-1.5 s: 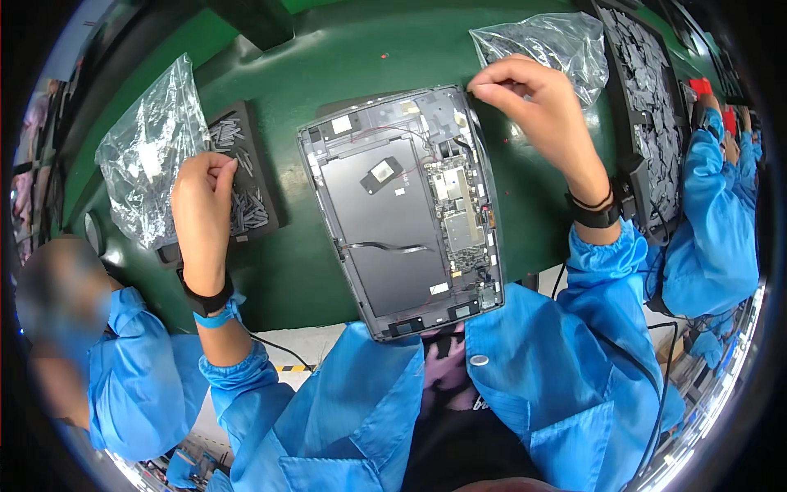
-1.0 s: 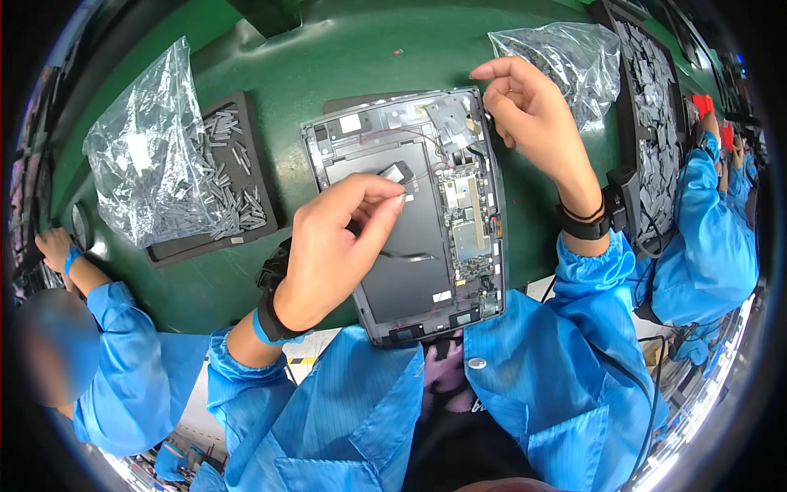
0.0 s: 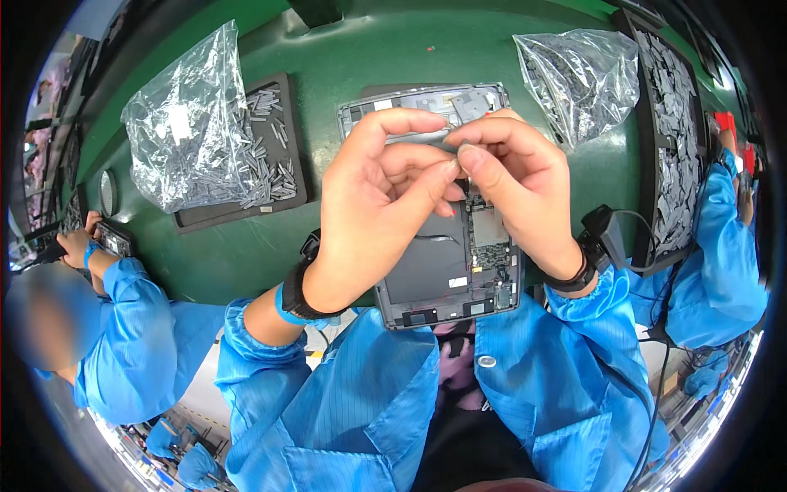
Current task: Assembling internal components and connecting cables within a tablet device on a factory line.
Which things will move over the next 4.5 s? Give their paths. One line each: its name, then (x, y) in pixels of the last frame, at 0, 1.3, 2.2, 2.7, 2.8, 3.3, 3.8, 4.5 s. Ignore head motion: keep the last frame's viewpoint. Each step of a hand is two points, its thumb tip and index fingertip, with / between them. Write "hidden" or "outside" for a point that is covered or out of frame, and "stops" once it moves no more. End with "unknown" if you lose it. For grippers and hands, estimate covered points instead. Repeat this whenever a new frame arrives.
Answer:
open gray tablet chassis: (437, 215) (438, 206) (442, 206) (444, 208) (445, 209) (446, 206) (447, 203) (450, 197)
small gray button strip: (456, 157) (468, 87) (468, 86) (468, 85) hidden hidden hidden hidden
left hand: (447, 167)/(432, 118) (452, 91)/(447, 83) (451, 93)/(442, 87) (452, 92)/(443, 87) (454, 91)/(441, 91) (446, 89)/(446, 78) (452, 94)/(451, 85) (451, 94)/(452, 87)
right hand: (469, 155)/(457, 139) (497, 93)/(490, 82) (494, 93)/(492, 87) (492, 94)/(490, 84) (498, 99)/(494, 85) (493, 149)/(483, 121) (504, 151)/(494, 116) (491, 144)/(487, 117)

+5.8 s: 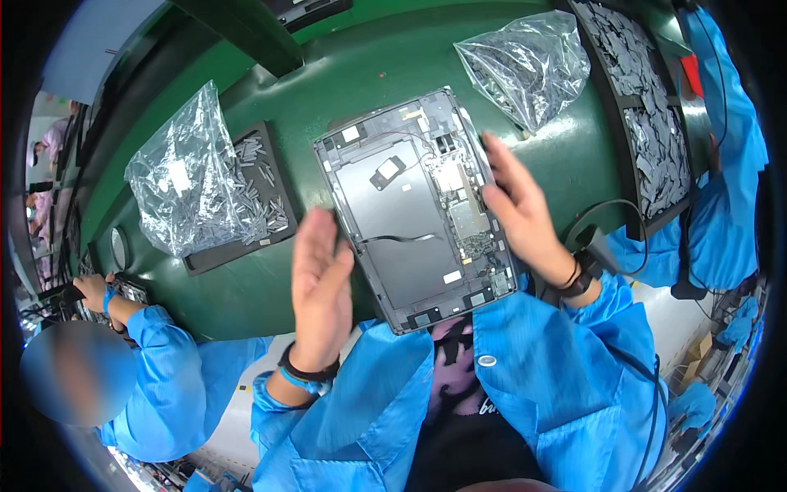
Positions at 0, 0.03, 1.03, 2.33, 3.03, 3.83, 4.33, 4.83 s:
open gray tablet chassis: (416, 209) (415, 210) outside (202, 68) stops
open gray tablet chassis: hidden hidden outside outside (421, 139) (428, 224) stops
left hand: (337, 238)/(308, 189) (340, 247)/(320, 203) (400, 176)/(404, 143) (405, 153)/(415, 130) (331, 125)/(360, 116) (299, 224)/(300, 209) (259, 201)/(253, 190) (258, 202)/(252, 199)
right hand: (491, 176)/(488, 123) (486, 190)/(486, 137) outside outside (602, 129)/(595, 100) (476, 172)/(462, 154) (499, 77)/(495, 70) (485, 78)/(483, 74)

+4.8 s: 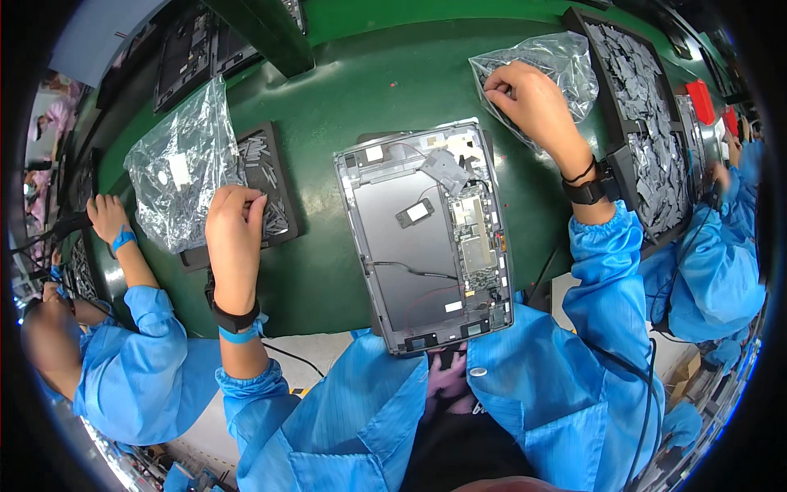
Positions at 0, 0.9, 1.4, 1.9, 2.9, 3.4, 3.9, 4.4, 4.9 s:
small gray button strip: hidden (243, 171) (251, 180) (246, 180) (428, 184) (429, 183) (428, 182) (428, 182) (419, 174)
left hand: (259, 199)/(254, 196) (237, 184)/(233, 167) (243, 189)/(243, 176) (239, 190)/(238, 179) (417, 199)/(419, 189) (417, 199)/(420, 186) unknown
right hand: (497, 93)/(495, 89) (508, 102)/(510, 97) (486, 136)/(481, 115) (486, 130)/(479, 117) (490, 130)/(495, 127) (492, 126)/(493, 120) (485, 126)/(481, 106) (485, 138)/(480, 111) (486, 135)/(478, 107)

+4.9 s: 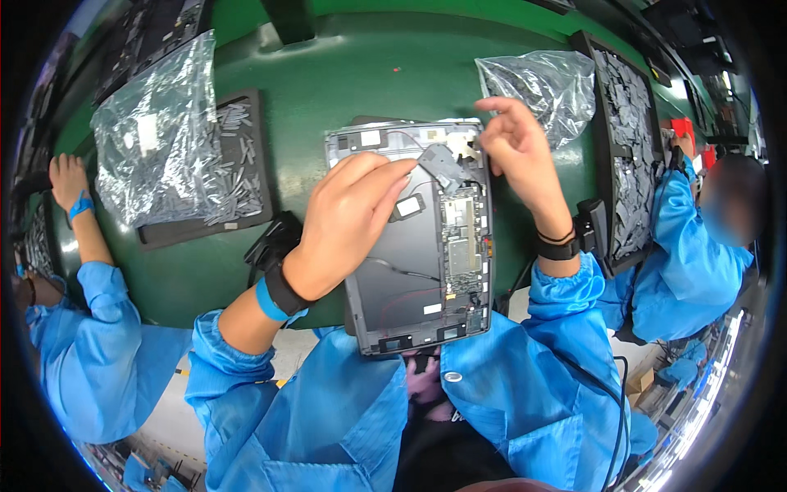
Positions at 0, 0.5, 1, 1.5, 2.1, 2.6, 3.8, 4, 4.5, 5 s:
flat gray cover plate: (444, 167) (444, 167) (444, 167) (444, 167) (444, 167) (444, 167) (442, 157) (468, 141) stops
small gray button strip: (414, 166) (452, 151) (453, 130) (472, 120) (452, 121) (452, 122) hidden hidden hidden hidden
left hand: (398, 182)/(410, 165) (414, 140)/(424, 124) (437, 124)/(449, 108) (457, 129)/(457, 106) (434, 126)/(435, 117) (436, 128)/(434, 120) (420, 134)/(427, 125) (427, 134)/(428, 128) (435, 128)/(421, 124) (436, 134)/(419, 129)
right hand: (483, 136)/(480, 107) (459, 165)/(460, 145) (454, 145)/(459, 132) (479, 126)/(492, 118) (471, 134)/(478, 128) (474, 131)/(480, 126) (473, 186)/(463, 165) (486, 176)/(480, 154) (483, 184)/(477, 159) (479, 194)/(470, 159)

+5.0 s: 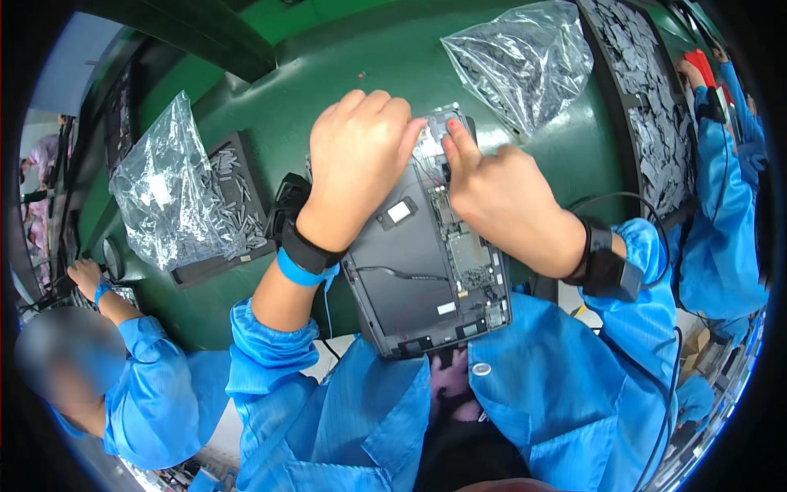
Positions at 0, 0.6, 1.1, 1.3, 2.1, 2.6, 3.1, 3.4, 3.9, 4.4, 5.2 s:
open gray tablet chassis: (418, 236) (408, 234) (436, 68) outside outside stops
open gray tablet chassis: hidden outside outside outside outside outside (416, 30) (406, 184) (412, 238) (411, 229) (411, 229)
left hand: (415, 131)/(394, 131) (338, 244)/(349, 216) (348, 162)/(364, 138) (396, 205)/(387, 171) (408, 218)/(399, 181) (401, 184)/(396, 146) (320, 58)/(366, 36) (292, 158)/(346, 142) (327, 218)/(357, 207) (241, 198)/(231, 190) (384, 190)/(377, 177)
right hand: (476, 182)/(458, 147) (486, 237)/(497, 177) (540, 76)/(516, 41) outside outside outside (522, 113)/(531, 74) (592, 164)/(589, 129) (465, 149)/(448, 122) (485, 236)/(474, 211) (497, 100)/(497, 96)

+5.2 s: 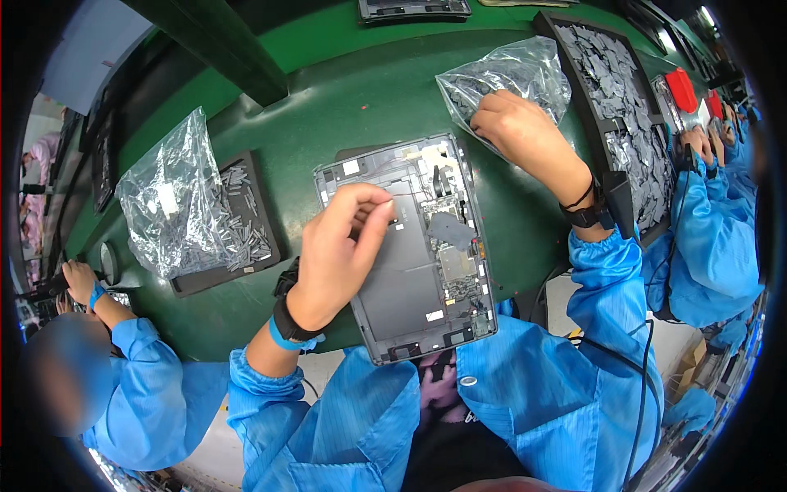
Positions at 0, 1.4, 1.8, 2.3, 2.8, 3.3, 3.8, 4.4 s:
small gray button strip: (392, 200) (404, 207) (404, 207) (401, 185) (411, 175) (423, 166) (430, 136) (425, 137)
left hand: (383, 210)/(378, 198) (399, 213)/(395, 207) (399, 215)/(396, 208) (388, 189)/(399, 183) (402, 181)/(406, 164) (400, 159)/(414, 153) (406, 143)/(406, 134) (410, 145)/(405, 137)
right hand: (487, 132)/(487, 128) (459, 148)/(450, 125) (460, 147)/(449, 126) (461, 151)/(452, 134) (418, 183)/(423, 173) (439, 165)/(441, 160) (452, 139)/(458, 133) (445, 137)/(443, 132)

